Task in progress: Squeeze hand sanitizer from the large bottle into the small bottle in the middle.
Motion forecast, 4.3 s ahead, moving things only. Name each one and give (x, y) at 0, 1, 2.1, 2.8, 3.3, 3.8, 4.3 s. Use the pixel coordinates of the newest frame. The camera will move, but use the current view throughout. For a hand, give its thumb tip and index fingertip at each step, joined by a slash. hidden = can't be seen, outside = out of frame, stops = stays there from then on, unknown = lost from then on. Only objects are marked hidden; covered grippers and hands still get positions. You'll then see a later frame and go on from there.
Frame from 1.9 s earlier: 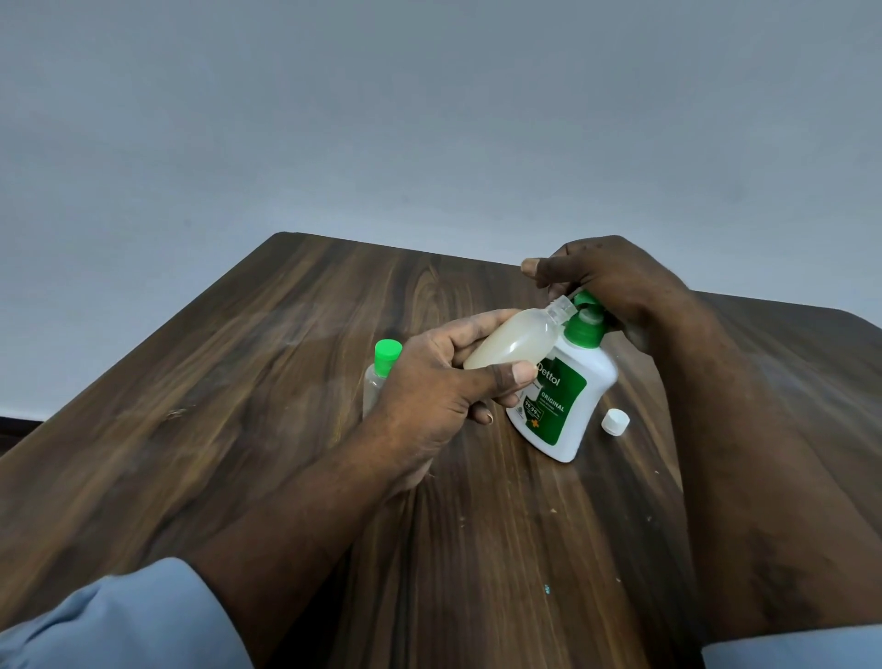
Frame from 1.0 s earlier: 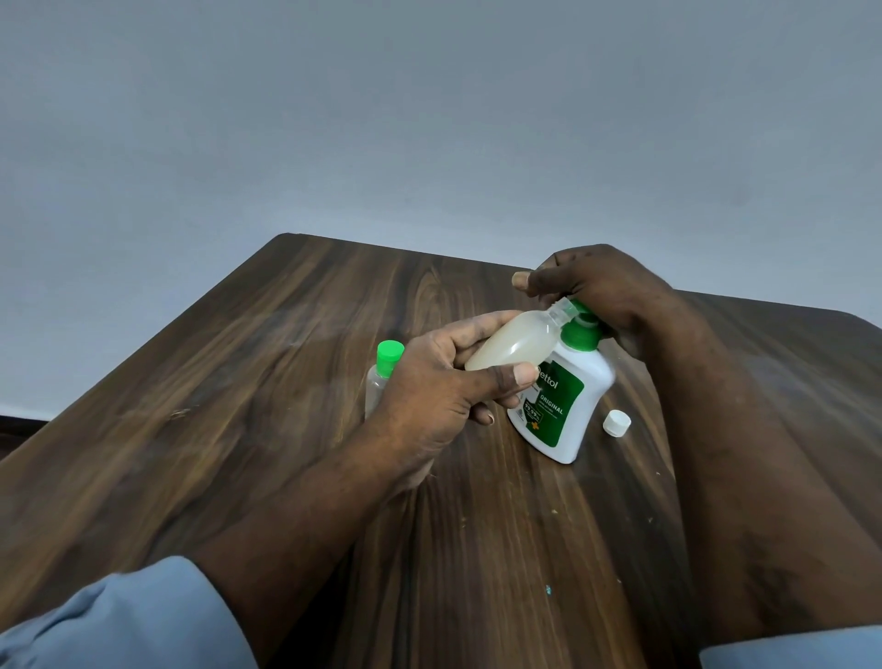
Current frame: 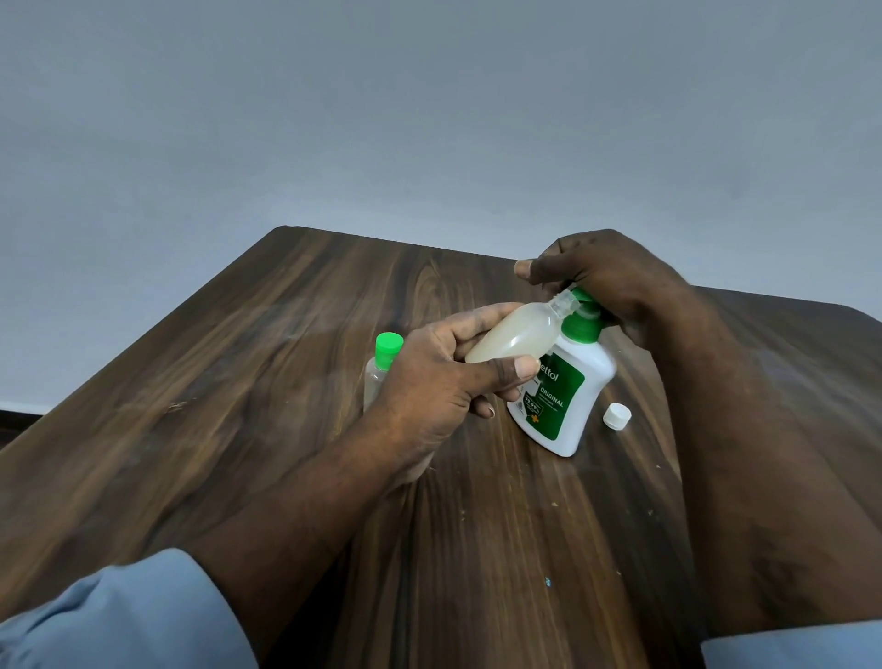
right hand: (507, 268)/(533, 281) (512, 263)/(537, 276) (507, 270)/(544, 280) (512, 262)/(546, 273) (512, 263)/(546, 274) (510, 269)/(542, 280) (519, 242)/(543, 264)

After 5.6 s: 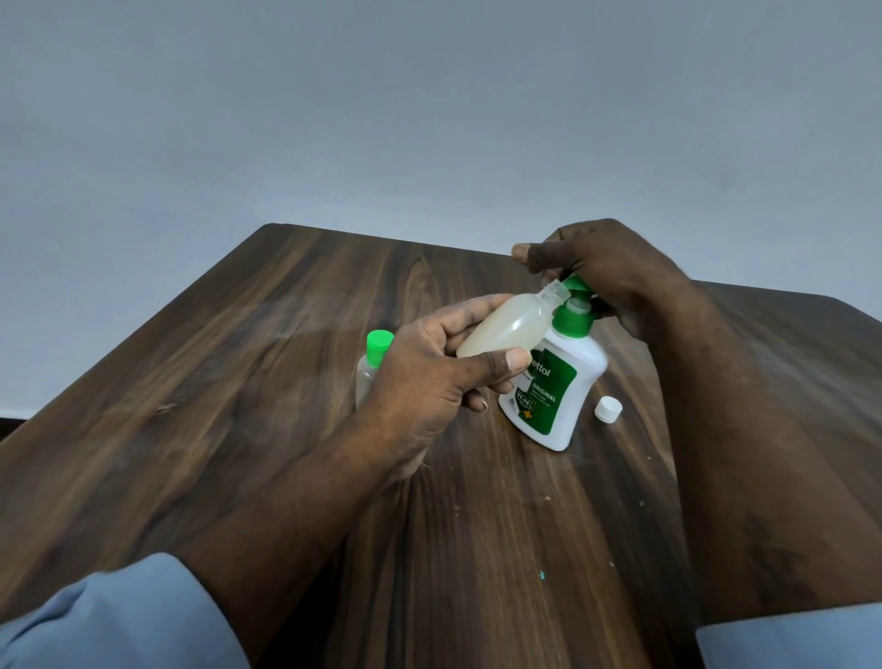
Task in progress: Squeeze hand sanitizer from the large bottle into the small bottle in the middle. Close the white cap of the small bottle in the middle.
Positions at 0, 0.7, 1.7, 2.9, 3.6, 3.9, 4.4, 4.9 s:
small clear oval bottle: (510, 327) (510, 328) (511, 334) (509, 337) (512, 346) (515, 347) (522, 364) (538, 338)
white Dettol bottle with green pump: (555, 378) (555, 380) (558, 378) (562, 377) (583, 386) stops
left hand: (520, 359)/(507, 302) (519, 360)/(507, 302) (520, 362)/(510, 311) (519, 358)/(506, 314) (524, 363)/(502, 321) (527, 366)/(515, 317) (541, 377)/(525, 337) (567, 349)/(535, 306)
right hand: (508, 251)/(535, 268) (502, 264)/(526, 279) (510, 240)/(528, 267) (511, 237)/(522, 271) (542, 183)/(540, 243) (621, 181)/(606, 239) (650, 330)/(657, 375) (610, 341)/(613, 373)

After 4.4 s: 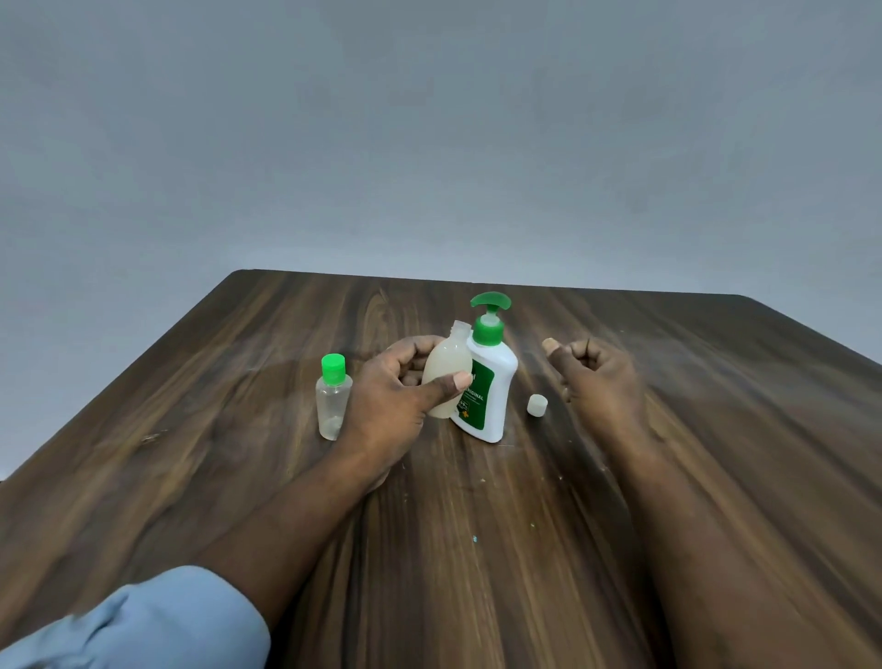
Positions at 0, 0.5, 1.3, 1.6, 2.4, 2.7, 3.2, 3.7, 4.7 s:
small clear oval bottle: (448, 371) (457, 349) (437, 367) (450, 412) (414, 457) (378, 462) stops
small white cap: (536, 404) (536, 404) (536, 404) (535, 406) (526, 394) (436, 398) (379, 411) stops
left hand: (463, 380)/(450, 350) (477, 355)/(455, 324) (454, 371)/(438, 342) (471, 423)/(448, 386) (445, 468)/(426, 420) (401, 473)/(388, 430) (403, 464)/(383, 425) (402, 463)/(387, 418) (396, 461)/(386, 408)
right hand: (550, 336)/(563, 371) (520, 347)/(527, 373) (531, 392)/(551, 397) (526, 407)/(542, 404) (522, 400)/(532, 382) (436, 398)/(425, 383) (386, 414)/(391, 400) (384, 427)/(394, 409) (385, 428)/(388, 410)

